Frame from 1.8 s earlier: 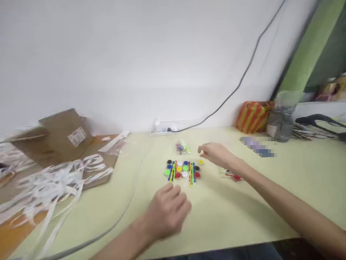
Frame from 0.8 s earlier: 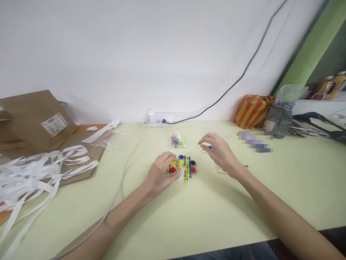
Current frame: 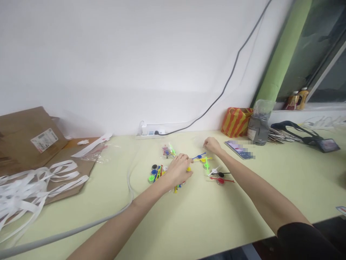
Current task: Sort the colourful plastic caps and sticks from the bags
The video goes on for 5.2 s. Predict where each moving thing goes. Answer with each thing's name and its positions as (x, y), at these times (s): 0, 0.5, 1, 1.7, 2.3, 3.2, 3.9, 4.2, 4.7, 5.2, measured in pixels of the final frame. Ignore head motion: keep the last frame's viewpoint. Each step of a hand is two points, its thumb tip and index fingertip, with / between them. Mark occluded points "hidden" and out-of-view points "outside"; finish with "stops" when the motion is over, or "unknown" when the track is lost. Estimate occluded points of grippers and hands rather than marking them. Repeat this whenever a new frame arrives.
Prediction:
clear plastic bag: (203, 144) (204, 143) (174, 166) (166, 173) (172, 172) (167, 168) (164, 162) (165, 166) (162, 163) (165, 163)
blue cap with arrow stick: (200, 157) (200, 157) (200, 157) (200, 157) (200, 157) (200, 157) (189, 144) (166, 162) hidden hidden
yellow cap with arrow stick: (203, 160) (203, 160) (203, 160) (203, 160) (203, 160) (203, 160) (203, 160) (203, 160) (203, 160) (192, 146)
left hand: (191, 171)/(194, 166) (173, 180)/(183, 175) (161, 167)/(171, 154) (161, 165)/(168, 159) (155, 171)/(174, 155) (161, 169)/(168, 150) (162, 170)/(162, 149) (168, 173)/(167, 151) (159, 166)/(160, 147) (161, 167)/(163, 147)
right hand: (207, 147)/(205, 147) (205, 137)/(205, 139) (179, 164)/(174, 161) (172, 177)/(167, 175) (179, 174)/(171, 173) (192, 157)/(186, 155) (194, 144)/(193, 145) (175, 166)/(171, 164) (202, 152)/(199, 152) (191, 148)/(192, 149)

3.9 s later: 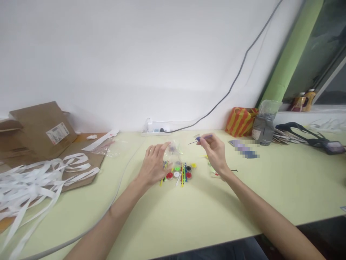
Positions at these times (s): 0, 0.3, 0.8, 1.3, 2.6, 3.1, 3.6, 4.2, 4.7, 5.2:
clear plastic bag: (172, 157) (174, 160) (170, 157) (173, 158) (172, 159) (166, 157) (171, 163) (172, 163) stops
blue cap with arrow stick: (198, 139) (177, 155) hidden hidden hidden (160, 154) (163, 176) (168, 179) stops
yellow cap with arrow stick: (209, 157) (209, 157) (209, 157) (198, 143) hidden (163, 153) (167, 178) (173, 181) stops
green cap with arrow stick: (212, 164) (212, 164) (212, 164) (212, 164) (212, 164) (212, 164) (203, 134) (176, 178) (178, 179) (176, 172)
white cap with arrow stick: (219, 167) (219, 167) (219, 167) (219, 167) (219, 167) (219, 167) (219, 167) (219, 167) (211, 154) (169, 147)
left hand: (170, 164)/(171, 144) (176, 167)/(176, 146) (168, 160)/(170, 142) (169, 162)/(172, 143) (163, 162)/(168, 143) (167, 157)/(160, 141) (171, 169)/(182, 151) (175, 171)/(183, 149) (173, 164)/(182, 149) (175, 168)/(181, 151)
right hand: (202, 140)/(201, 141) (184, 160)/(181, 157) (207, 150)/(204, 149) (198, 144)/(199, 146) (188, 165)/(181, 166) (209, 161)/(211, 160) (206, 131)/(203, 133) (187, 123)/(183, 121) (209, 157)/(212, 159) (170, 137)/(172, 142)

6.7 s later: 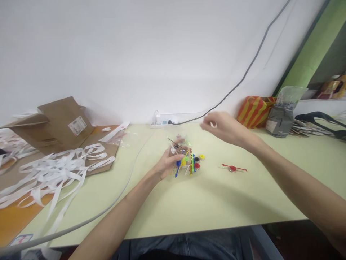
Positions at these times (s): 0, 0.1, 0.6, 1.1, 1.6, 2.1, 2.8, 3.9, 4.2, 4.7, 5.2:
clear plastic bag: (181, 155) (181, 156) (183, 156) (177, 156) (192, 148) (188, 166) (191, 166) (212, 140) (201, 136) stops
blue cap with arrow stick: (178, 163) (179, 164) (180, 167) (178, 165) (180, 169) (183, 174) (187, 176) hidden hidden hidden hidden
yellow cap with arrow stick: (184, 162) (183, 163) (185, 166) (182, 163) (189, 160) (186, 177) (193, 177) hidden hidden hidden hidden
green cap with arrow stick: (187, 159) (187, 159) (188, 159) (190, 159) (191, 158) (191, 174) (195, 173) hidden hidden hidden hidden
white cap with arrow stick: (174, 150) (174, 151) (178, 151) (172, 151) (177, 154) (183, 158) (184, 163) hidden hidden hidden hidden
black cap with arrow stick: (176, 144) (177, 146) (181, 147) (176, 147) (197, 145) hidden hidden hidden hidden hidden hidden
red cap with arrow stick: (232, 168) (232, 168) (204, 114) (182, 152) (194, 151) (188, 165) (190, 166) hidden hidden hidden hidden
yellow plastic cap: (202, 157) (202, 157) (202, 157) (202, 157) (202, 157) (202, 157) (202, 157) (202, 157) (202, 157) (202, 157) (203, 150)
left hand: (186, 156)/(186, 140) (186, 157)/(186, 142) (190, 160)/(187, 147) (186, 156)/(184, 143) (192, 156)/(188, 143) (182, 145)/(182, 154) (180, 146)/(180, 143) (181, 157)/(182, 148) (178, 159)/(183, 150) (187, 171)/(198, 167) (183, 160)/(188, 154)
right hand: (202, 126)/(207, 132) (218, 156)/(222, 154) (202, 118)/(200, 119) (186, 128)/(183, 124) (199, 136)/(204, 141) (195, 140)/(196, 153) (194, 143)/(190, 141) (206, 126)/(206, 128) (196, 123)/(198, 124) (196, 153)/(197, 152) (205, 153)/(205, 155)

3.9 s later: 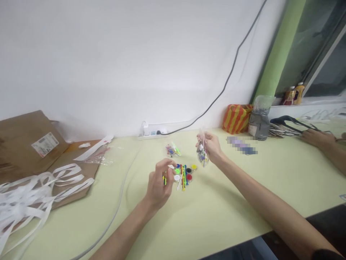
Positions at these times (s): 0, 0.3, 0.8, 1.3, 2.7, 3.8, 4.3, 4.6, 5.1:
clear plastic bag: (202, 149) (191, 145) stops
yellow plastic cap: (194, 167) (194, 167) (194, 167) (194, 160) hidden (177, 170) (176, 170) (177, 171) (162, 161)
yellow plastic stick: (184, 178) (184, 178) (184, 178) (184, 178) (184, 162) (175, 169) (173, 169) (174, 170) (162, 169)
left hand: (171, 171)/(171, 162) (169, 174)/(173, 164) (179, 186)/(190, 181) (174, 175)/(179, 167) (179, 174)/(175, 179) (180, 175)/(174, 182) (180, 175)/(174, 185) (179, 174)/(174, 186) (166, 161)/(165, 170)
right hand: (195, 135)/(195, 138) (185, 132)/(187, 133) (187, 164)/(189, 163) (196, 164)/(197, 165) (186, 162)/(186, 166) (178, 168)/(178, 168) (180, 173)/(176, 168) (182, 173)/(178, 171) (183, 167)/(180, 167)

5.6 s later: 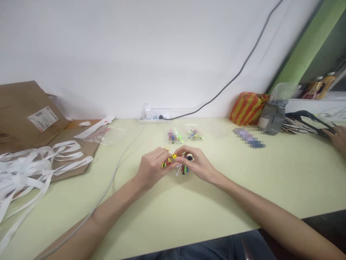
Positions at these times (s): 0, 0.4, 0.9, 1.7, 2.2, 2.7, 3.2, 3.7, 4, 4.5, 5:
yellow plastic cap: (174, 157) (205, 149) hidden hidden hidden (206, 152) stops
yellow plastic stick: (171, 155) (203, 149) hidden hidden hidden (208, 155) stops
black plastic cap: (190, 157) (190, 157) (191, 156) (177, 155) (173, 155) (176, 156) (178, 157) (176, 157) (172, 156) (173, 152) (177, 154)
black plastic stick: (183, 169) (183, 169) (183, 169) hidden hidden hidden hidden (183, 163) (187, 147) (193, 145) (182, 148)
left hand: (177, 162)/(171, 162) (168, 155)/(176, 148) (168, 159)/(181, 149) (178, 162)/(180, 149) (176, 159)/(174, 157) (176, 160)/(177, 157) (177, 162)/(178, 159) (177, 161)/(177, 157) (174, 159)/(174, 156) (175, 157)/(172, 155) (179, 160)/(175, 158)
right hand: (176, 158)/(174, 158) (205, 151)/(206, 150) (191, 156)/(191, 159) (178, 155)/(178, 156) (184, 162)/(185, 166) (185, 161)/(185, 163) (185, 161)/(185, 162) (186, 155)/(185, 158) (191, 145)/(189, 147) (197, 147)/(197, 151) (185, 151)/(186, 155)

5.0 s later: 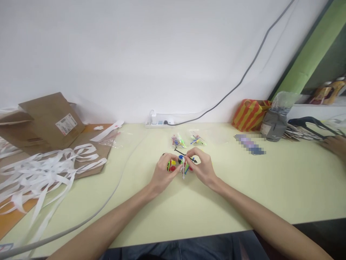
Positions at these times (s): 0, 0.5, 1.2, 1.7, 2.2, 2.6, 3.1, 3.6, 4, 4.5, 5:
black plastic cap: (180, 160) (179, 160) (182, 163) (182, 165) (179, 163) (179, 165) (180, 167) (179, 166) (179, 166) (179, 165) (182, 169)
black plastic stick: (184, 155) (182, 160) (182, 160) (181, 160) (176, 162) (176, 164) (178, 166) (175, 166) (177, 166) (180, 165) (180, 167)
left hand: (182, 165)/(178, 162) (182, 164)/(177, 166) (180, 162)/(178, 165) (186, 170)/(187, 163) (184, 167)/(184, 167) (185, 169)/(185, 167) (184, 171)/(183, 169) (184, 170)/(182, 169) (186, 170)/(184, 170) (185, 168)/(177, 168) (185, 174)/(180, 167)
right hand: (187, 157)/(188, 160) (186, 161)/(183, 162) (187, 162)/(183, 166) (187, 160)/(182, 161) (185, 163)/(180, 165) (184, 165)/(180, 166) (184, 167)/(180, 167) (186, 171)/(177, 169) (183, 169)/(176, 164) (183, 172)/(177, 155) (185, 168)/(184, 168)

